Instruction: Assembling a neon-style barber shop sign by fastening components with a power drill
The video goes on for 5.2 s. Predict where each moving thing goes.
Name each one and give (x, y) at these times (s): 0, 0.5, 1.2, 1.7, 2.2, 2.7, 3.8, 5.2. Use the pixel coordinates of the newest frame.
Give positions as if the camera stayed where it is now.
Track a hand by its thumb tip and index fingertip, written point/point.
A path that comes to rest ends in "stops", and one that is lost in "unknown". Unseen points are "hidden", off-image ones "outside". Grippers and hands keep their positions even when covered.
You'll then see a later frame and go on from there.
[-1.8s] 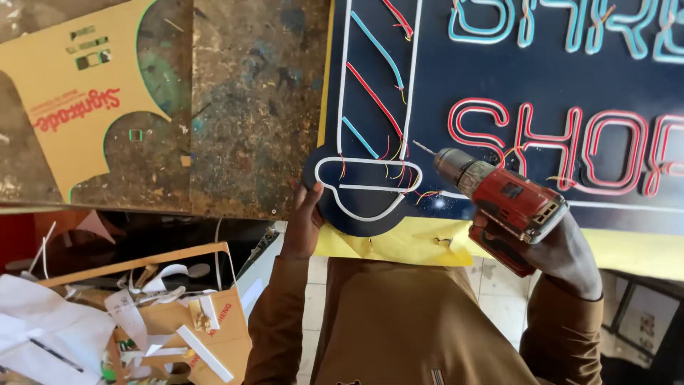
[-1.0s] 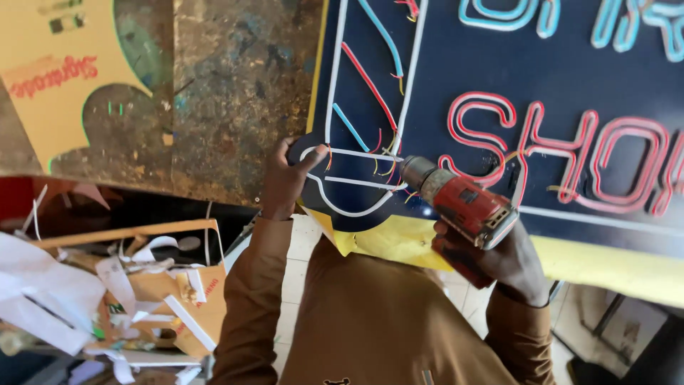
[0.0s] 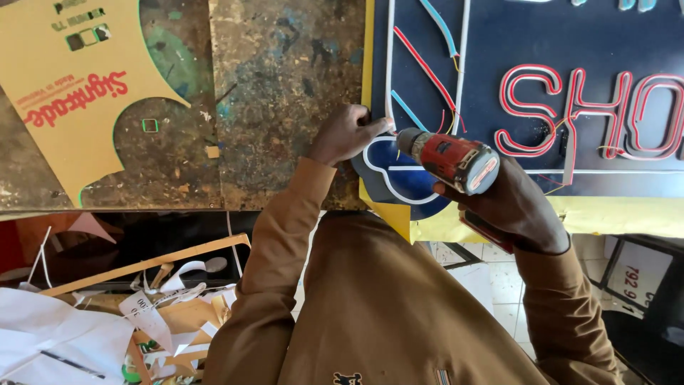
red cordless power drill: (451, 163) (441, 136) (432, 130) (451, 134) (520, 182) (541, 203) (499, 187) (531, 184)
left hand: (391, 123)/(364, 138) (389, 120)/(355, 128) (389, 119)/(353, 126) (385, 121)/(387, 139) (383, 118)/(383, 127) (404, 121)/(378, 96) (430, 127)/(367, 77) (409, 132)/(405, 101)
right hand: (438, 211)/(441, 176) (437, 173)/(441, 153) (445, 164)/(439, 139) (454, 167)/(427, 137) (532, 198)/(515, 175) (525, 238)/(518, 189) (491, 234)/(491, 183) (510, 217)/(519, 178)

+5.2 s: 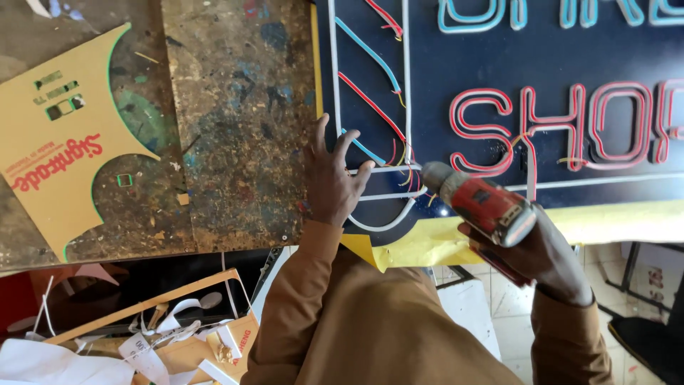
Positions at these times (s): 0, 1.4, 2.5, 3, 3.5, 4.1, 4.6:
red cordless power drill: (486, 206) (457, 210) (427, 180) (402, 169) (411, 174) (412, 172) (420, 172)
left hand: (367, 164)/(357, 136) (374, 166)/(371, 163) (375, 163)/(371, 161) (371, 164)/(370, 160) (371, 164)/(370, 161) (373, 158)/(370, 160) (373, 161)/(366, 154)
right hand: (469, 241)/(476, 200) (452, 257)/(450, 216) (426, 207)/(456, 202) (416, 200)/(436, 190) (419, 206)/(443, 199) (414, 211)/(442, 207) (424, 211)/(441, 197)

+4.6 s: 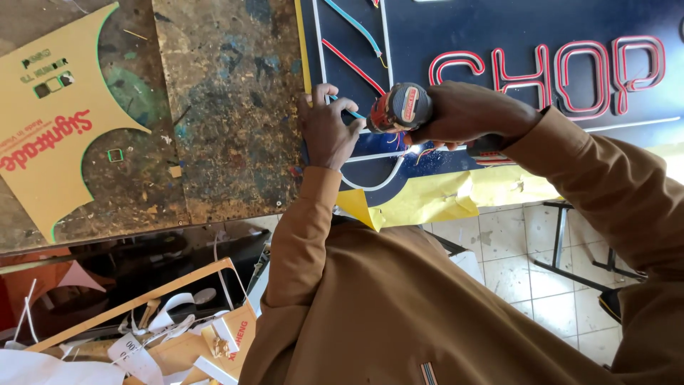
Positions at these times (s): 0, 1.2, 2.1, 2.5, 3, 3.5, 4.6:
red cordless power drill: (402, 109) (403, 111) (404, 108) (453, 104) (481, 139) (480, 147) (450, 127)
left hand: (358, 122)/(351, 115) (359, 118)/(350, 113) (361, 116)/(349, 109) (360, 116)/(351, 110) (357, 114)/(351, 106) (376, 112)/(399, 118) (396, 109)/(392, 109)
right hand: (408, 144)/(424, 134) (410, 143)/(423, 130) (413, 140)/(432, 131) (446, 143)/(444, 120) (475, 173)/(465, 150) (469, 179)/(464, 138) (436, 151)/(435, 127)

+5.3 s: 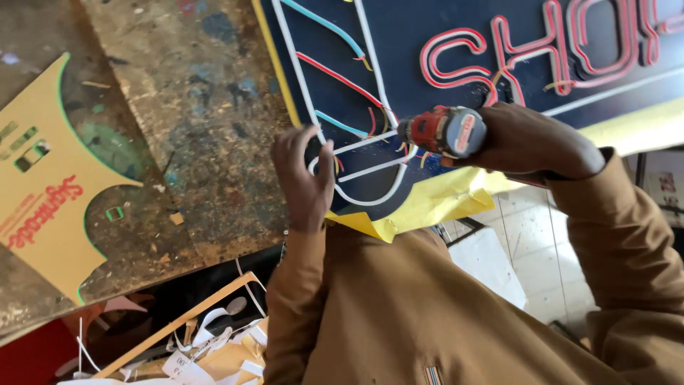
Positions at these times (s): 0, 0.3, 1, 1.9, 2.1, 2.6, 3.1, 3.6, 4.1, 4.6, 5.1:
red cordless power drill: (446, 132) (449, 142) (426, 108) (433, 115) (432, 109) (436, 110) (433, 117) (437, 114) stops
dark blue neon barber shop sign: (494, 11) (494, 11) (494, 11) (490, 12) (486, 9) (502, 20) (504, 25) (508, 21) (502, 16) stops
left hand: (327, 141)/(317, 129) (340, 153)/(348, 143) (382, 108)/(399, 111) (313, 175)/(292, 156) (307, 160)/(299, 150) (290, 172)/(291, 157) (292, 176)/(295, 169) (290, 176)/(292, 167) (291, 175)/(296, 165) (292, 179)/(298, 172) (288, 181)/(298, 176)
right hand: (450, 163)/(455, 141) (453, 167)/(439, 137) (434, 145)/(470, 141) (455, 138)/(481, 112) (460, 135)/(479, 116) (458, 136)/(478, 131) (455, 146)/(472, 137) (459, 143)/(465, 130) (452, 150)/(474, 140) (447, 148)/(480, 147) (455, 141)/(474, 138)

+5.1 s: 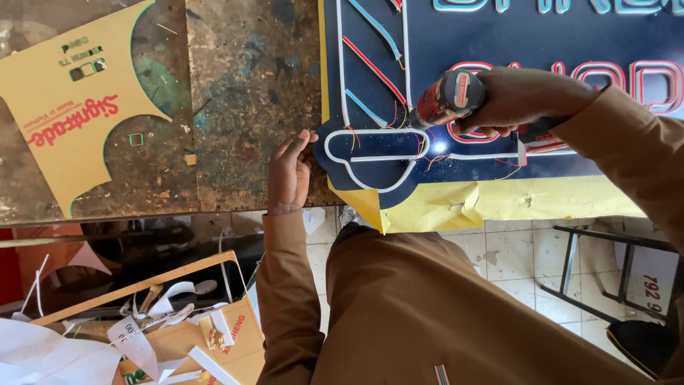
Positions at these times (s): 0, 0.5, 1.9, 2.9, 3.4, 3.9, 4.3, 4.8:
red cordless power drill: (449, 99) (445, 105) (486, 98) (464, 96) (451, 81) (444, 84) (437, 86) (443, 72)
left hand: (303, 136)/(313, 136) (301, 134)/(312, 130) (334, 108)/(327, 105) (405, 87)/(402, 85) (403, 89)/(400, 88) (355, 93)/(354, 86) (341, 154)/(320, 128) (307, 139)/(309, 132)
right hand: (460, 131)/(478, 130) (460, 133)/(462, 125) (481, 131)/(444, 101) (449, 128)/(461, 131) (445, 115)/(465, 119) (445, 106)/(467, 105) (442, 117)/(453, 106) (448, 108)/(444, 99)

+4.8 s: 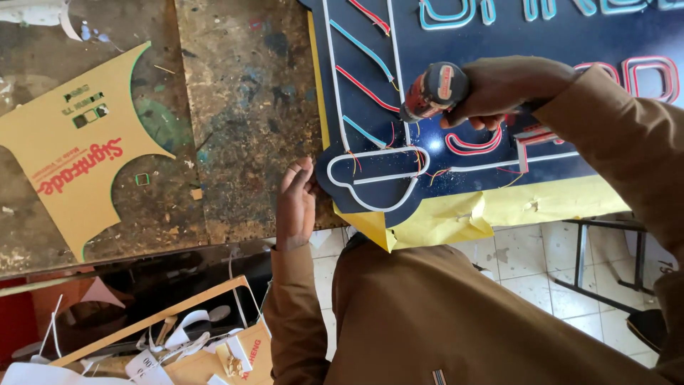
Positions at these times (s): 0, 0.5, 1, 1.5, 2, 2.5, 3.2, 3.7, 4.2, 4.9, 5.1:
red cordless power drill: (436, 92) (440, 91) (443, 92) (442, 93) (441, 91) (441, 94) (497, 88) (507, 113) (470, 67) (430, 54) (432, 53)
left hand: (307, 168)/(309, 159) (303, 166)/(309, 158) (305, 169)/(309, 164) (303, 167)/(311, 162) (302, 169)/(308, 164) (304, 168)/(307, 165) (306, 138)/(304, 126) (331, 97)/(322, 100) (342, 83)/(331, 102) stops
right hand: (445, 128)/(440, 118) (450, 125)/(452, 118) (453, 126)/(448, 112) (449, 128)/(452, 118) (451, 127)/(447, 112) (449, 130)/(452, 119) (509, 80)/(474, 93) (495, 145)/(488, 122) (447, 102)/(457, 110) (428, 87)/(450, 92) (430, 90)/(450, 92)

